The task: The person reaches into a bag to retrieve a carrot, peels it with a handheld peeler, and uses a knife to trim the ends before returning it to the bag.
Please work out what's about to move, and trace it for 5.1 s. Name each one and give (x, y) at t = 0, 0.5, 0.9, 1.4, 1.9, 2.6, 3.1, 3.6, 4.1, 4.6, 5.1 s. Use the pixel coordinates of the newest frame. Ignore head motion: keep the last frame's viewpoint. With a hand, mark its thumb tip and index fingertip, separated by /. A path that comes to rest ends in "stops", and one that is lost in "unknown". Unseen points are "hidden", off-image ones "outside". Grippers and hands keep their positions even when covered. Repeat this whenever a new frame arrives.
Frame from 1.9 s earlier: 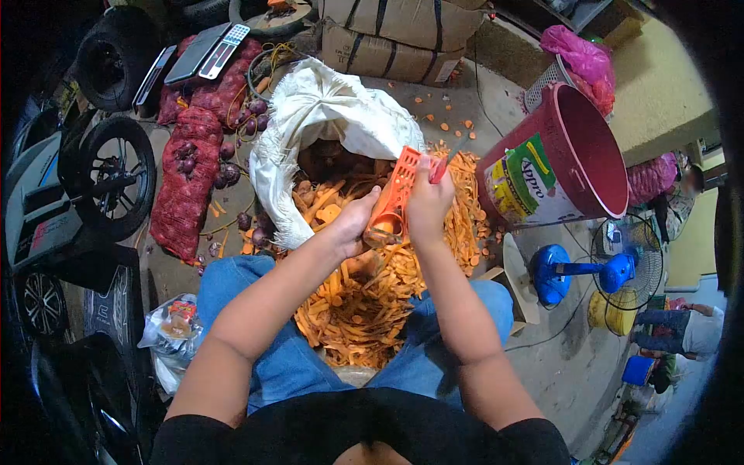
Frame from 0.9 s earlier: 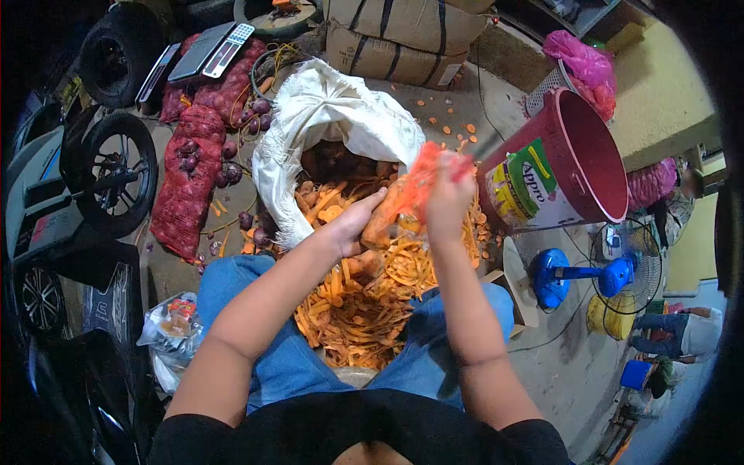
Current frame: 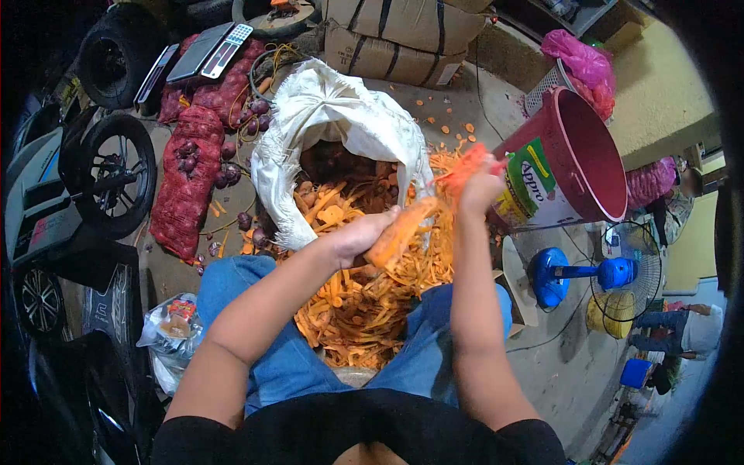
orange plastic peeler: (462, 172) (422, 179) (398, 194) (450, 174) (473, 169) (424, 181) (420, 178) (394, 191) (471, 170) (393, 202) (461, 185)
red-handled knife: (502, 165) (466, 161) (453, 165) (502, 162) (525, 163) (481, 162) (462, 163) (454, 157) (509, 167) (445, 170) (504, 160)
straight carrot: (399, 232) (392, 230) (380, 232) (387, 213) (391, 220) (386, 204) (393, 220) (376, 226) (403, 241) (383, 236) (394, 211)
left hand: (394, 201)/(411, 223) (391, 201)/(405, 226) (384, 188)/(402, 207) (389, 194)/(407, 215) (393, 207)/(406, 223) (380, 187)/(403, 202) (393, 195)/(407, 216) (379, 188)/(403, 200) (399, 223)/(409, 249) (381, 194)/(406, 207) (394, 205)/(401, 216)
right hand: (491, 156)/(482, 158) (454, 150)/(446, 156) (428, 162)/(420, 170) (485, 149)/(467, 152) (496, 159)/(486, 161) (455, 155)/(444, 163) (455, 153)/(447, 159) (427, 158)/(420, 166) (498, 155)/(488, 161) (423, 169)/(417, 177) (489, 151)/(480, 159)

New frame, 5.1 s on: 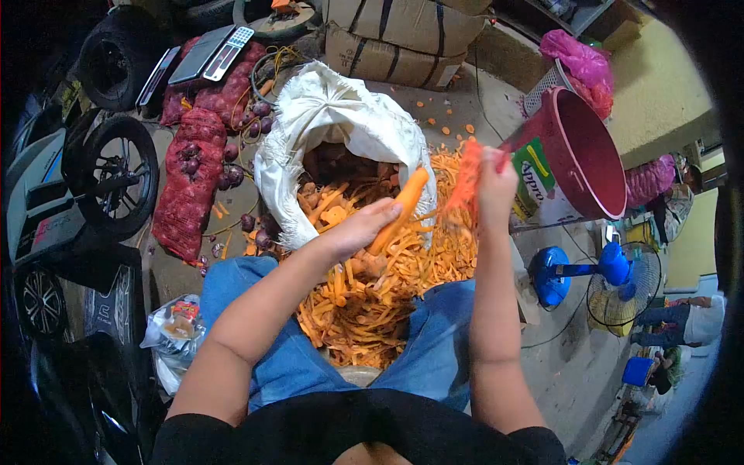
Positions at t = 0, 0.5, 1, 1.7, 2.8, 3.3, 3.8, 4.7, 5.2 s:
orange plastic peeler: (463, 184) (405, 228) (405, 228) (417, 220) (398, 218) (422, 205) (510, 211) (464, 170) (459, 175)
red-handled knife: (505, 158) (404, 191) (414, 188) (447, 159) (399, 191) (439, 176) (460, 170) (501, 159) (502, 156)
straight carrot: (399, 209) (374, 185) (382, 200) (400, 187) (382, 184) (388, 215) (550, 194) hidden hidden
left hand: (399, 203)/(405, 214) (374, 203)/(369, 186) (381, 212)/(381, 196) (389, 199)/(391, 174) (381, 202)/(382, 180) (384, 221)/(388, 203) (532, 178)/(553, 171) (295, 200)/(294, 194) (315, 183)/(315, 176)
right hand: (490, 150)/(482, 158) (411, 207)/(412, 196) (407, 200)/(407, 200) (424, 171)/(411, 171) (406, 198)/(409, 194) (432, 183)/(432, 191) (544, 186)/(534, 180) (480, 151)/(479, 151) (482, 154)/(476, 157)

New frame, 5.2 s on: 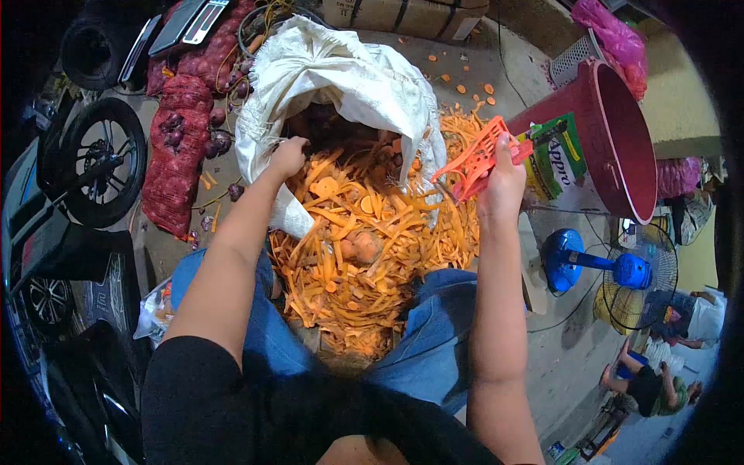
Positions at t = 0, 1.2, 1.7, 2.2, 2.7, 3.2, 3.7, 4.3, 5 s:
orange plastic peeler: (474, 160) (471, 176) (397, 224) (402, 210) (372, 210) (391, 209) (390, 231) (384, 236) (379, 227)
red-handled knife: (535, 142) (524, 141) (404, 176) (442, 150) (426, 160) (448, 157) (395, 192) (385, 187) (389, 184)
thick forked carrot: hidden (344, 153) (334, 175) (342, 192) (346, 198) (360, 192) (343, 151) (360, 159) (367, 167)
left hand: (302, 153)/(302, 144) (314, 131)/(315, 85) (341, 147)/(331, 138) (352, 138)/(346, 136) (356, 142)/(354, 152) (369, 145)/(371, 149) (343, 152)/(326, 139) (363, 168)/(348, 144) (377, 181)/(366, 154)
right hand: (507, 136)/(499, 138) (498, 143)/(490, 147) (389, 191)/(394, 203) (408, 168)/(394, 166) (385, 171)/(371, 169) (404, 163)/(389, 163) (386, 208)/(385, 209) (372, 202)/(382, 213) (380, 198)/(381, 202)

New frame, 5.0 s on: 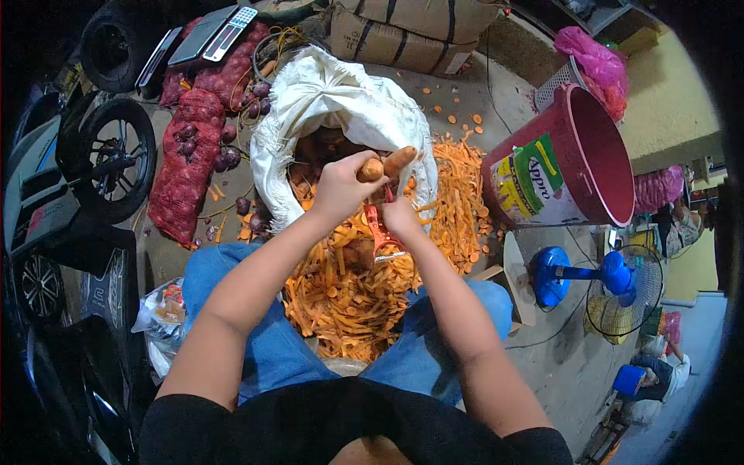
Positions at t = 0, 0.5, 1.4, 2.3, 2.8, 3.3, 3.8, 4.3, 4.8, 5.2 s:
orange plastic peeler: (380, 231) (380, 232) (377, 236) (416, 175) (441, 160) (441, 168) (411, 174) (390, 187) (409, 179) (458, 163)
red-handled knife: (389, 194) (391, 195) hidden (468, 141) (499, 160) (491, 152) (450, 155) (442, 153) (460, 154) (506, 159)
thick forked carrot: (377, 170) (384, 173) (391, 184) (362, 200) (378, 209) (374, 209) (386, 224) (378, 212) (377, 200) (385, 214)
left hand: (384, 180)/(376, 159) (387, 189)/(387, 157) (389, 196)/(397, 171) (364, 177)/(382, 188) (380, 178)/(410, 192) (373, 178)/(392, 194) (383, 190)/(403, 207) (376, 173)/(397, 186) (377, 169)/(399, 186) (391, 181)/(410, 206)
right hand: (381, 205)/(382, 210) (379, 204)/(380, 203) (370, 186)/(367, 186) (439, 143)/(426, 153) (473, 146)/(456, 152) (470, 140)/(454, 144) (437, 150)/(428, 159) (423, 150)/(412, 160) (441, 147)/(428, 154) (486, 146)/(470, 155)

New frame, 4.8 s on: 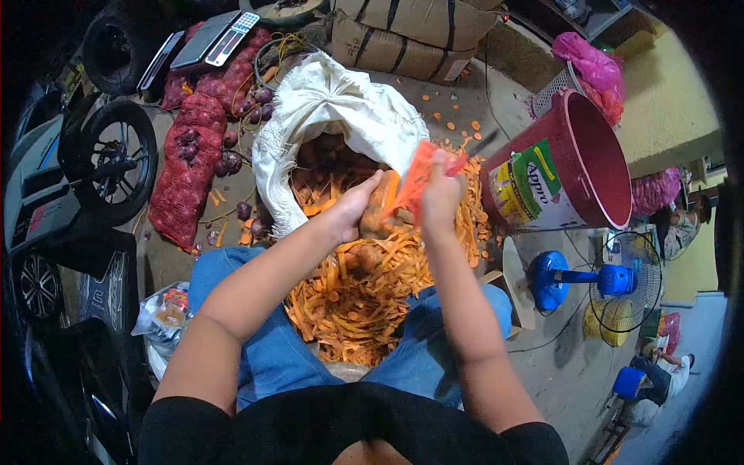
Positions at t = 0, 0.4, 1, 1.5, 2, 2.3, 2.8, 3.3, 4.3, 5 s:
orange plastic peeler: (412, 184) (459, 168) (415, 183) (421, 179) (430, 175) (457, 170) (420, 176) (409, 180) (396, 190) (457, 167)
red-handled knife: (462, 159) (506, 164) (463, 159) (475, 158) (485, 159) (497, 165) (460, 157) (458, 157) (454, 156) (501, 160)
thick forked carrot: (380, 205) (389, 218) (383, 207) (383, 206) (384, 210) (407, 239) (396, 226) (381, 200) (376, 207) (385, 223)
left hand: (381, 174)/(401, 191) (395, 186)/(413, 210) (385, 179)/(408, 194) (379, 177)/(404, 193) (381, 182)/(405, 196) (401, 200)/(420, 222) (396, 187)/(418, 204) (376, 172)/(400, 182) (374, 181)/(397, 187) (388, 192)/(405, 215)
right hand: (443, 153)/(430, 160) (486, 152)/(470, 161) (444, 152)/(432, 157) (449, 153)/(436, 162) (461, 153)/(446, 157) (483, 157)/(471, 164) (447, 152)/(439, 161) (436, 153)/(427, 161) (427, 156)/(418, 166) (481, 153)/(469, 165)

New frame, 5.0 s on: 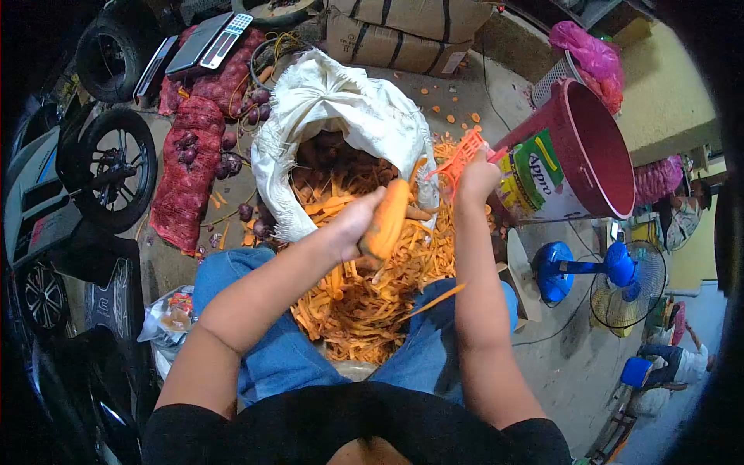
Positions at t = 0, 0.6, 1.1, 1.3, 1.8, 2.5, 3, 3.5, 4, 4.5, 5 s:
orange plastic peeler: (458, 160) (400, 183) (442, 161) (410, 173) (458, 160) (398, 186) (463, 165) (468, 160) (455, 158) (443, 158) (483, 157)
red-handled knife: (502, 152) (446, 150) (494, 144) (467, 137) (508, 149) (448, 153) (502, 157) (510, 155) (500, 146) (501, 135) (527, 155)
thick forked carrot: (386, 220) (388, 218) (386, 216) (378, 207) (392, 215) (389, 221) (404, 231) (405, 230) (405, 220) (388, 214) (394, 232)
left hand: (389, 188)/(406, 212) (383, 179)/(410, 187) (383, 183)/(405, 199) (380, 182)/(400, 195) (395, 185)/(417, 202) (391, 179)/(409, 195) (404, 193)/(420, 216) (403, 205)/(409, 223) (409, 191)/(418, 207) (384, 179)/(410, 196) (395, 200)/(411, 225)
right hand: (481, 145)/(470, 158) (428, 151)/(421, 160) (468, 140)/(454, 154) (437, 142)/(428, 155) (485, 142)/(473, 148) (426, 151)/(420, 158) (485, 147)/(471, 159) (491, 146)/(483, 152) (483, 140)/(472, 148) (468, 133)/(454, 146) (506, 146)/(499, 149)

